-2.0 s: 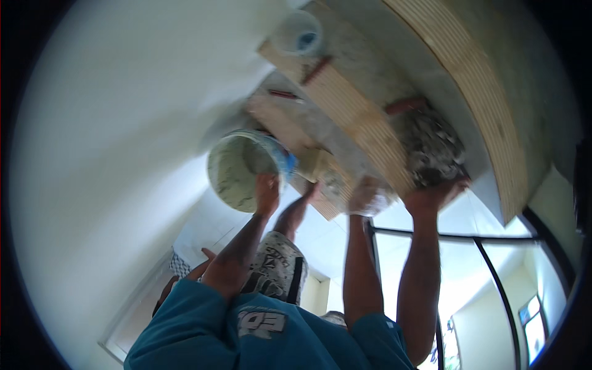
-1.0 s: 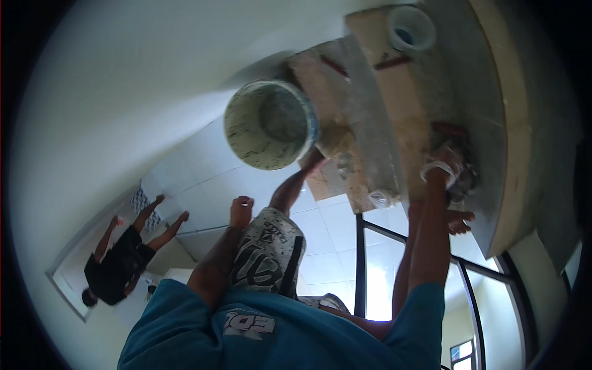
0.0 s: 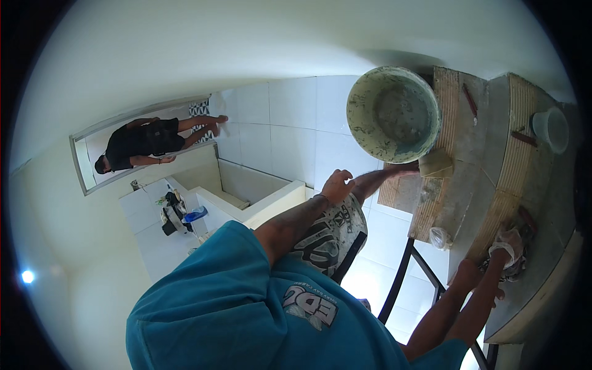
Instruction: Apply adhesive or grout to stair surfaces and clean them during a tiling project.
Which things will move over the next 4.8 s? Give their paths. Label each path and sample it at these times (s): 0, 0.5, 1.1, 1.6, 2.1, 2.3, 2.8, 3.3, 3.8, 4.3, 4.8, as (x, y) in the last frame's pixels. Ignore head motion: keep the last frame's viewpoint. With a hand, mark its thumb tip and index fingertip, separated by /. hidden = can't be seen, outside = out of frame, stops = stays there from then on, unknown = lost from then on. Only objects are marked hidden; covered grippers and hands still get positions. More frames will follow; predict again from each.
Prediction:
paint brush with pale handle: hidden (512, 245) (420, 148) (393, 118) (403, 126) (404, 138) (412, 130) (417, 130) (475, 153) (567, 145) (552, 135)
left hand: (353, 182)/(350, 179) (404, 197)/(404, 185) (386, 166)/(386, 169) (389, 127)/(384, 127) (390, 141)/(385, 144) (395, 161)/(389, 164) (377, 189)/(369, 187) (376, 200)/(371, 198) (380, 194)/(380, 183) (372, 193)/(370, 179) (367, 191)/(365, 177)
right hand: (505, 225)/(513, 231) (517, 240)/(523, 242) (454, 171)/(461, 155) (481, 193)/(487, 188) (445, 181)/(454, 166) (403, 165)/(409, 145) (405, 141)/(405, 133) (414, 140)/(415, 134) (487, 173)/(489, 171) (565, 139)/(568, 142) (558, 132)/(562, 138)

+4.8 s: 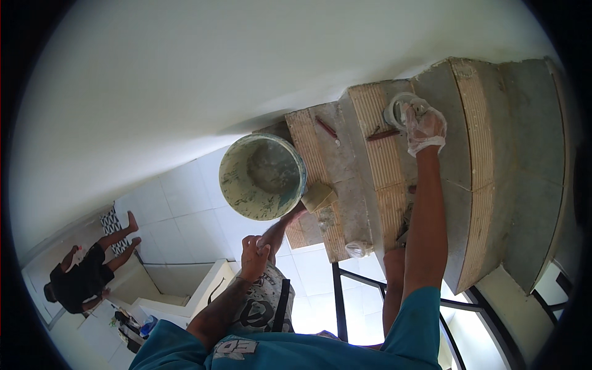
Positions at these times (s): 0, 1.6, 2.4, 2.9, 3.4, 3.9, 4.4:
paint brush with pale handle: (407, 113) (494, 144) (496, 98) (502, 136) (500, 190) (503, 158) (512, 174)
left hand: (268, 248)/(261, 239) (232, 243)/(227, 239) (232, 249)/(227, 246) (232, 256)/(227, 253) (228, 253)/(225, 251) (237, 245)/(234, 244) (254, 241)/(250, 240)
right hand: (411, 108)/(419, 108) (501, 157)/(495, 158) (502, 115)/(502, 119) (504, 149)/(508, 153) (493, 189)/(501, 186) (506, 184)/(510, 185) (518, 193)/(522, 198)

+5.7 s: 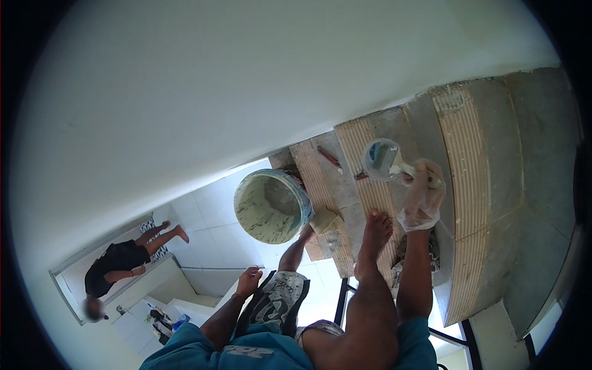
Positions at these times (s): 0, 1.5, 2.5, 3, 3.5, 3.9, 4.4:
paint brush with pale handle: (398, 165) (491, 116) (483, 115) (505, 142) (501, 114) (506, 139) (509, 112)
left hand: (259, 273)/(257, 271) (261, 260)/(260, 259) (259, 259)/(258, 259) (252, 262)/(252, 262) (256, 266)/(256, 265) (261, 267)/(261, 265) (263, 269)/(263, 268)
right hand: (421, 165)/(415, 168) (510, 145)/(503, 144) (498, 132)/(500, 136) (523, 159)/(515, 154) (507, 140)/(515, 146) (518, 146)/(513, 148) (526, 136)/(520, 133)

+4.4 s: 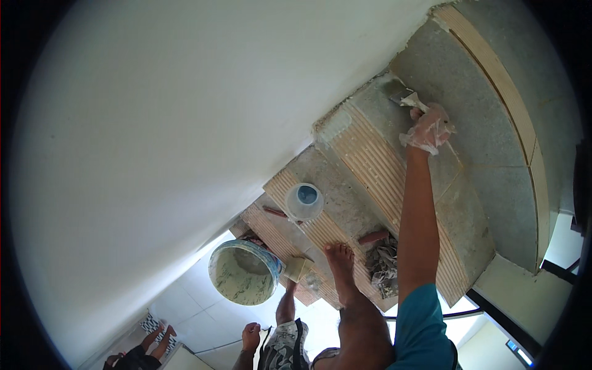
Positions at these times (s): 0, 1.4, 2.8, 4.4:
paint brush with pale handle: (407, 97) (379, 116) (373, 165) (359, 138)
left hand: (257, 326)/(256, 325) (260, 324)/(257, 323) (258, 323)/(256, 322) (242, 315)/(241, 313)
right hand: (432, 109)/(426, 109) (400, 132)/(405, 132) (386, 176)/(394, 170) (373, 152)/(392, 140)

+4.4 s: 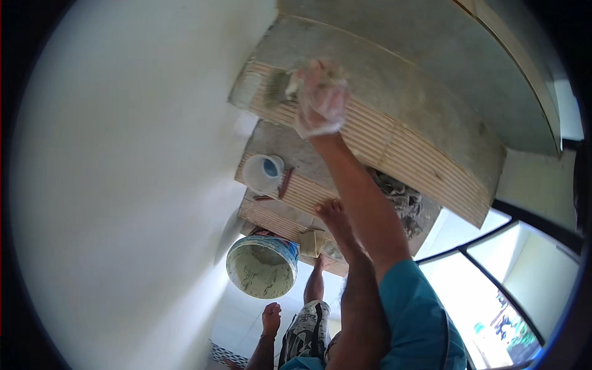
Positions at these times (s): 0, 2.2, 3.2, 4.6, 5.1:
paint brush with pale handle: (289, 86) (322, 154) (442, 179) (435, 173) (429, 155)
left hand: (278, 307)/(278, 305) (288, 324)/(289, 323) (263, 308)/(262, 305) (265, 316)/(264, 313) (270, 313)/(270, 310)
right hand: (314, 93)/(323, 71) (370, 150)/(363, 146) (455, 189)/(461, 189) (443, 179)/(459, 174) (439, 169)/(449, 163)

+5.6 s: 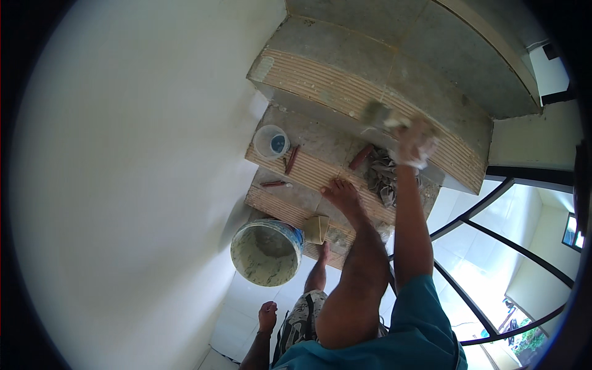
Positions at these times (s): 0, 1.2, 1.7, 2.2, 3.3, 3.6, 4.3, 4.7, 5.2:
paint brush with pale handle: (387, 118) (439, 109) (404, 85) (428, 86) (416, 78) (389, 114) (453, 95) (310, 32) (463, 100)
left hand: (274, 305)/(274, 304) (273, 293)/(273, 292) (268, 290)/(267, 291) (266, 283)/(266, 282) (274, 283)/(274, 282) (268, 285)/(268, 285) (273, 291)/(275, 291) (267, 293)/(267, 292) (268, 286)/(268, 286)
right hand: (401, 127)/(415, 118) (447, 116)/(456, 120) (418, 98)/(434, 92) (447, 93)/(462, 93) (435, 94)/(435, 78) (404, 120)/(410, 112) (448, 110)/(444, 99) (303, 46)/(302, 41) (477, 127)/(473, 112)

